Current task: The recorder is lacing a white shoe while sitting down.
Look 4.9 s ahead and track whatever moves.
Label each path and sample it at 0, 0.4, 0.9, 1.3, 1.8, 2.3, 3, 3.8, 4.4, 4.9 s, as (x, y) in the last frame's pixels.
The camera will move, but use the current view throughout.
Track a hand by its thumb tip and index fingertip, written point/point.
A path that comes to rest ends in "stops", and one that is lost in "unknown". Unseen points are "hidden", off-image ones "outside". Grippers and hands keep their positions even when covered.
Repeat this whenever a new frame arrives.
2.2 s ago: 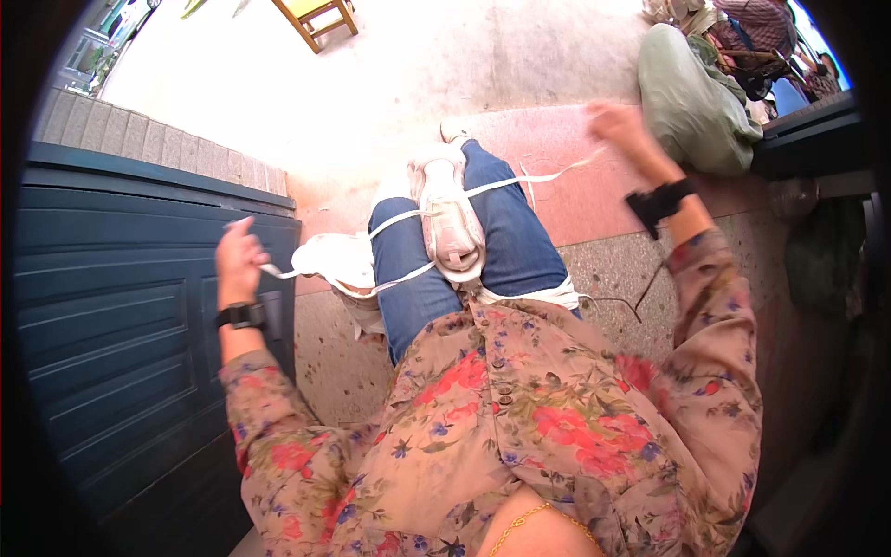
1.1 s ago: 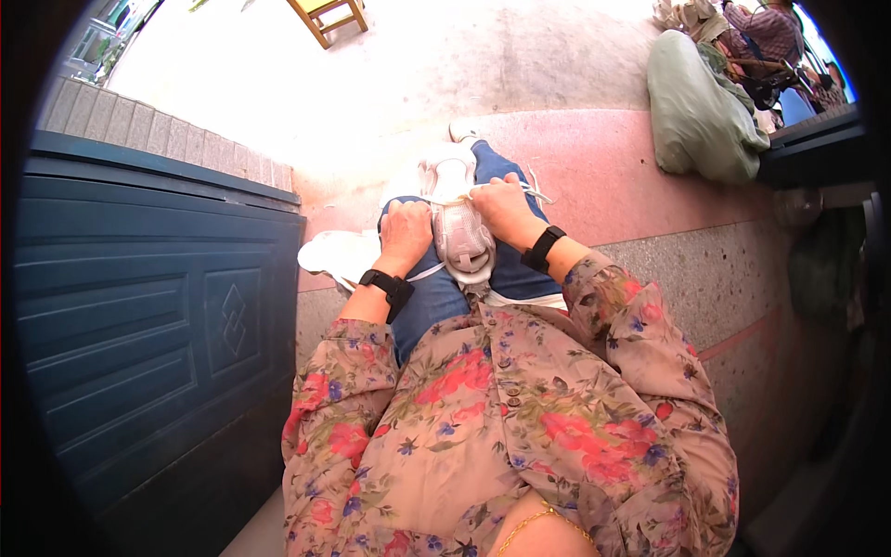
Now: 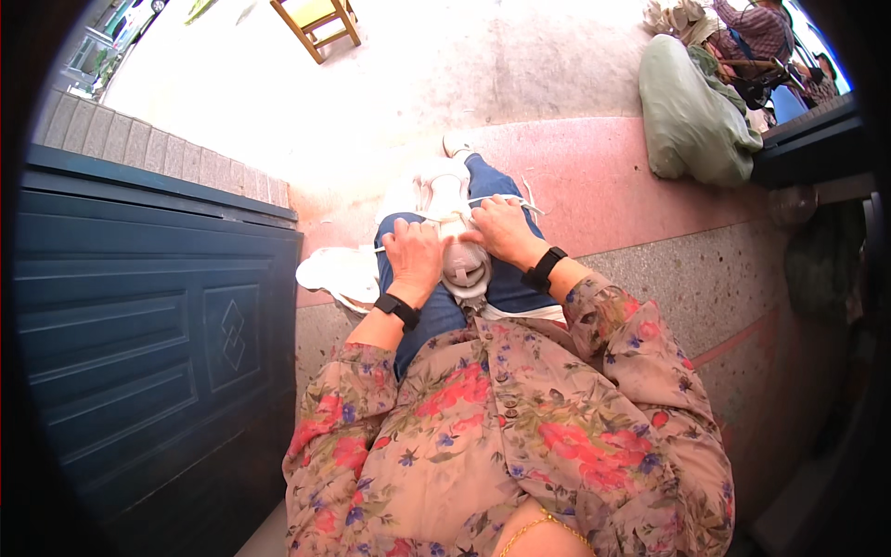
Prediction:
white shoelace: (454, 216) (449, 219) (458, 207) (448, 205) (452, 198) (486, 215) (460, 218) (434, 220) (490, 199) (450, 227)
left hand: (439, 236)/(426, 236) (425, 235)/(425, 237) (442, 207)/(434, 208) (453, 198)/(447, 198) (445, 192)/(442, 194) (474, 205)/(470, 198) (430, 213)/(428, 210) (411, 207)/(412, 205) (485, 228)/(487, 214) (209, 230)/(224, 229)
right hand: (471, 227)/(481, 222) (473, 228)/(474, 224) (467, 235)/(469, 232) (460, 195)/(462, 190) (463, 235)/(466, 233) (754, 120)/(772, 104) (449, 242)/(447, 239) (474, 216)/(474, 228) unknown

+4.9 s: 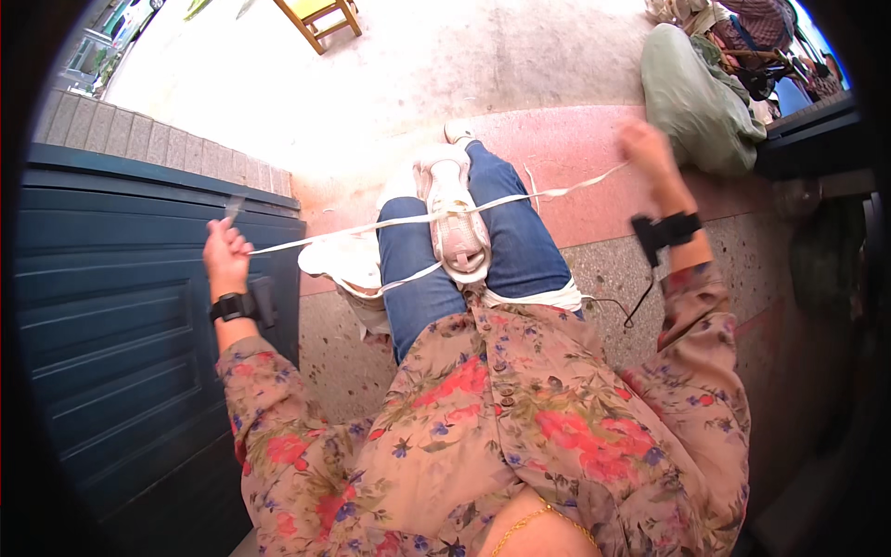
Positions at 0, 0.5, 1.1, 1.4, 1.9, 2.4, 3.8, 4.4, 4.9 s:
white shoelace: (454, 212) (458, 210) (451, 210) (455, 208) (453, 206) (452, 209) (473, 185) (471, 186) (464, 217)
left hand: (218, 215)/(233, 215) (436, 227)/(436, 224) (426, 222)/(422, 225) (432, 218)/(427, 223) (436, 222)/(432, 227) (435, 234)/(426, 229) (478, 195)/(476, 194) (480, 197)/(476, 189) (440, 206)/(439, 197)
right hand: (623, 133)/(620, 140) (487, 211)/(489, 214) (480, 212)/(481, 211) (480, 214)/(487, 214) (470, 227)/(484, 221) (484, 222)/(483, 215) (469, 209)/(465, 206) (469, 211)/(462, 210) (547, 157)/(530, 154)

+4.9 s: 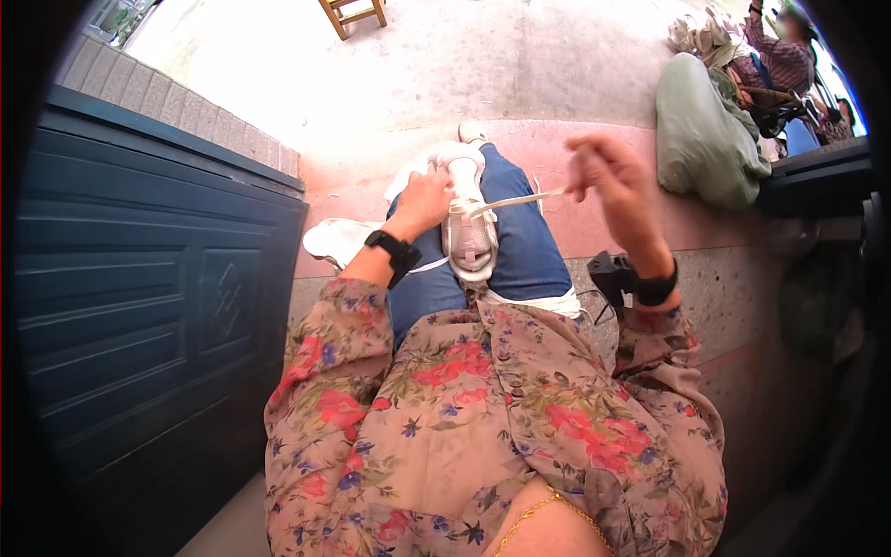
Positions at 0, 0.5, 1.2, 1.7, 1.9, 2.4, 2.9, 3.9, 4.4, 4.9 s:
white shoelace: (480, 207) (464, 206) (462, 201) (482, 199) (492, 195) (494, 204) (475, 205) stops
left hand: (452, 198)/(452, 189) (431, 205)/(432, 201) (429, 202)/(431, 192) (436, 196)/(440, 191) (447, 196)/(445, 193) (449, 207)/(449, 206) (410, 174)/(416, 192) (453, 224)/(450, 228) (446, 226)/(442, 226) (467, 216)/(468, 220)
right hand: (577, 153)/(561, 149) (455, 222)/(451, 223) (456, 222)/(458, 220) (723, 96)/(738, 146) (784, 76)/(796, 115) (789, 175)/(786, 193) (657, 133)/(652, 139) (486, 225)/(485, 230) (493, 241)/(489, 234) (483, 216)/(482, 209)

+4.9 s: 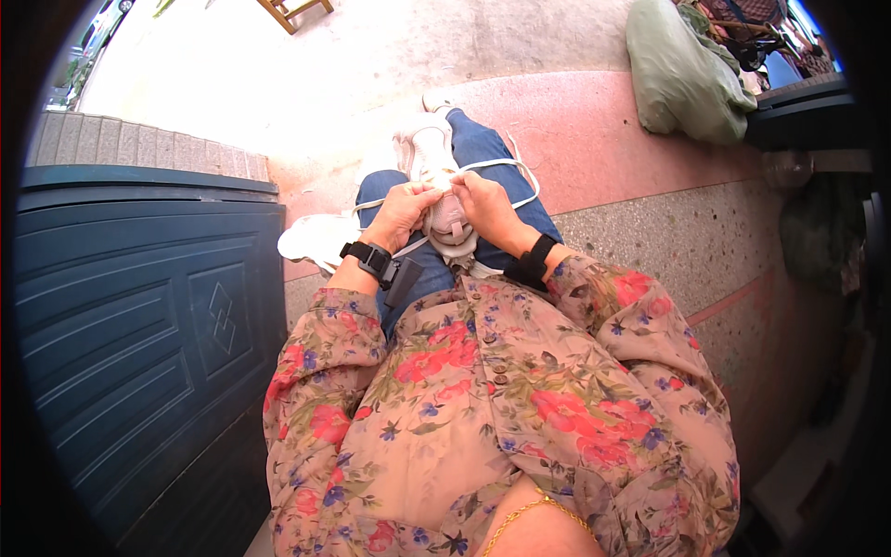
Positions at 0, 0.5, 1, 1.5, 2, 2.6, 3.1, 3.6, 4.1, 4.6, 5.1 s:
white shoelace: (443, 177) (444, 174) (443, 171) (434, 177) (434, 180) (427, 194) (421, 204) (447, 189) stops
left hand: (441, 192)/(442, 196) (441, 191)/(433, 183) (349, 55)/(367, 57) (245, 142)/(248, 132) (422, 208)/(420, 198) (283, 218)/(281, 219) (304, 245)/(303, 242) (412, 215)/(414, 207) (404, 211)/(403, 214) (340, 180)/(349, 178) (375, 220)/(361, 196)
right hand: (458, 189)/(456, 183) (451, 176)/(450, 176) (483, 140)/(476, 142) (453, 189)/(458, 191) (451, 190)/(447, 180) (464, 170)/(440, 154) (444, 195)/(437, 195) (576, 175)/(573, 173) (490, 188)/(486, 184) (547, 131)/(530, 120) (506, 200)/(508, 184)

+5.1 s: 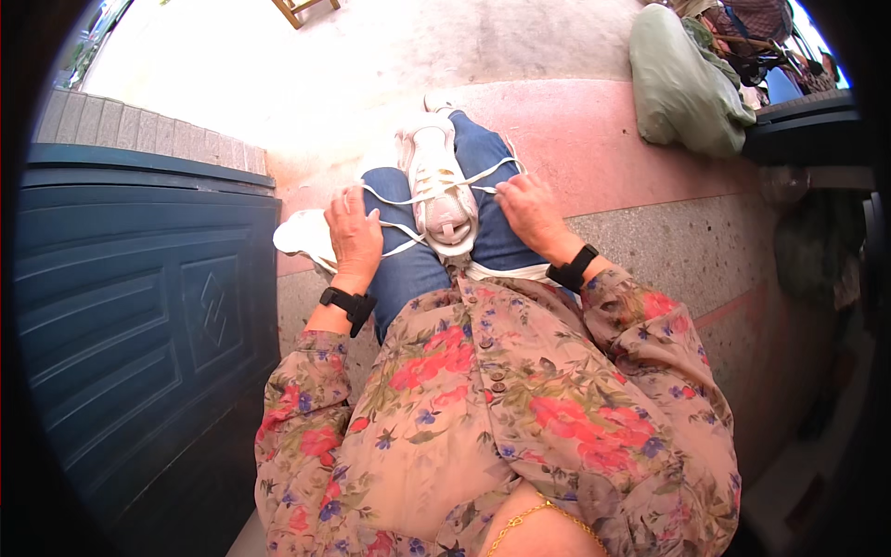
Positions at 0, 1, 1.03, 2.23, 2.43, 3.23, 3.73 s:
left hand: (371, 215)/(359, 190) (402, 212)/(400, 214) (400, 211)/(397, 215) (414, 200)/(408, 205) (426, 210)/(413, 210) (398, 206)/(404, 199) (400, 199)/(400, 190)
right hand: (503, 199)/(505, 184) (476, 193)/(479, 195) (475, 194)/(478, 196) (469, 202)/(475, 200) (474, 193)/(474, 192) (573, 53)/(557, 55) (431, 217)/(427, 226)

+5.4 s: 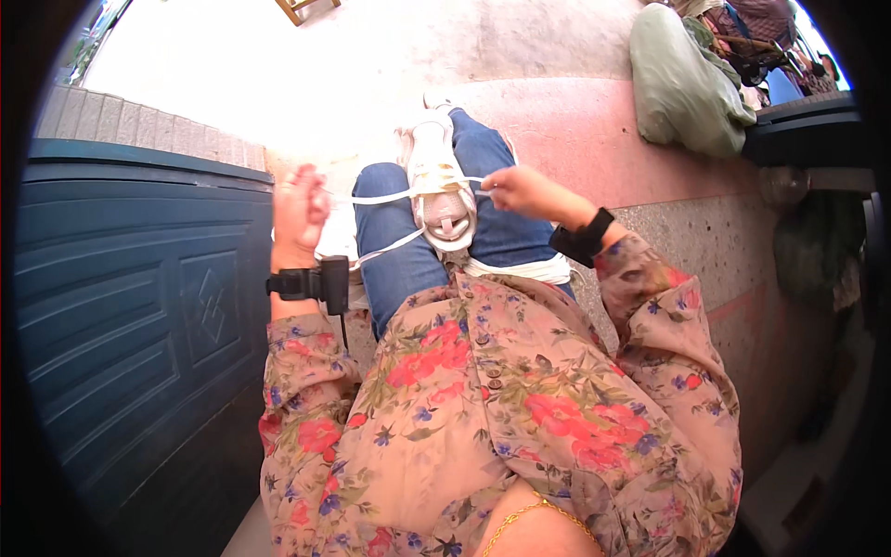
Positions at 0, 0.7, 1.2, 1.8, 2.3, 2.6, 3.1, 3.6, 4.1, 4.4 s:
white sneaker: (334, 237) (334, 237) (334, 237) (334, 237) (334, 237) (334, 237) (334, 237) (334, 237) (317, 240) (304, 243)
left hand: (308, 167)/(311, 170) (401, 211)/(405, 207) (403, 209)/(402, 212) (416, 202)/(413, 208) (419, 199)/(412, 203) (417, 205)/(411, 207) (426, 207)/(424, 206) (355, 160)/(344, 151) (273, 255)/(275, 259) (258, 256)/(259, 246)
right hand: (492, 196)/(486, 195) (475, 196)/(478, 201) (472, 195)/(474, 194) (470, 206)/(468, 200) (471, 192)/(466, 189) (465, 212)/(466, 210) (463, 203)/(464, 202) (465, 125)/(468, 127) (476, 261)/(485, 259) (475, 254)/(484, 249)

